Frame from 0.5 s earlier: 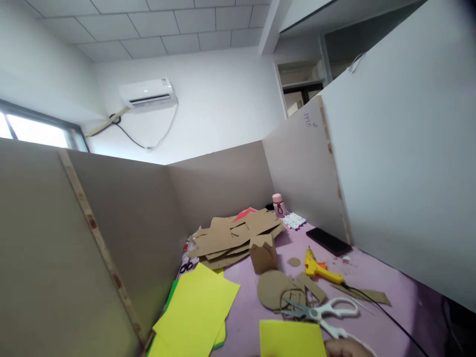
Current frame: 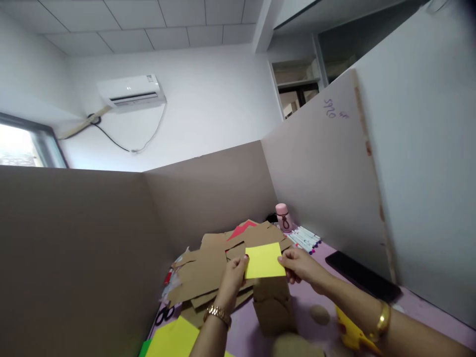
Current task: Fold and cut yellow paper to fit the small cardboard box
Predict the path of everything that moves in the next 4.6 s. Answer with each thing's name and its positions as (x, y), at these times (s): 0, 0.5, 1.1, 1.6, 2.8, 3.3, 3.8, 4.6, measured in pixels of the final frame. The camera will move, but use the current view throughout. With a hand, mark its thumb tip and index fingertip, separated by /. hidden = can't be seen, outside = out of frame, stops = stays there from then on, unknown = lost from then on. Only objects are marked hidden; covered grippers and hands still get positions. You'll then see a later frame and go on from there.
folded yellow paper: (265, 261) (271, 281) (273, 283) (273, 286) (273, 287) (273, 286) (273, 287) (271, 283)
left hand: (251, 253)/(248, 269) (256, 273)/(255, 289) (256, 275)/(257, 291) (251, 278)/(254, 273) unknown
right hand: (274, 256)/(280, 269) (279, 276)/(289, 288) (281, 277)/(291, 292) (289, 282)/(283, 275) (292, 286)/(286, 275) (292, 289)/(285, 277) (294, 285)/(287, 273) (280, 276)/(288, 287)

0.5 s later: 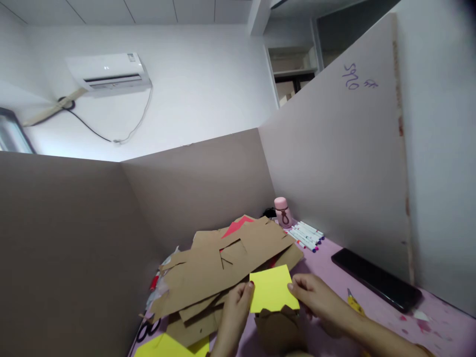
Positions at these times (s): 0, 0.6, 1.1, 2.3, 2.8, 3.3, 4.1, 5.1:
folded yellow paper: (274, 290) (275, 291) (275, 293) (275, 294) (274, 293) (275, 295) (273, 292) outside
left hand: (256, 280)/(254, 299) (255, 283)/(256, 301) (249, 285)/(251, 278) unknown
right hand: (283, 284)/(296, 298) (285, 285)/(297, 302) (295, 290)/(285, 279) (298, 294)/(288, 278) (298, 296)/(287, 280) (301, 293)/(290, 276) (283, 282)/(294, 295) outside/(318, 355)

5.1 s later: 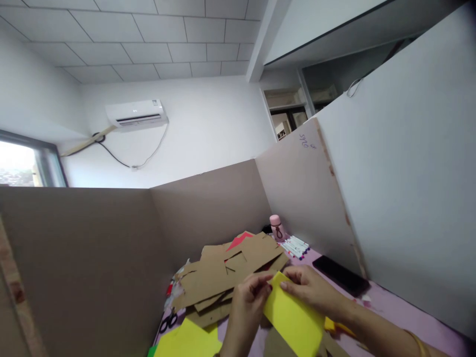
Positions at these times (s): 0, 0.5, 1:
folded yellow paper: (295, 315) outside hidden
left hand: (270, 285)/(274, 279) outside unknown
right hand: (277, 285)/(279, 291) outside unknown

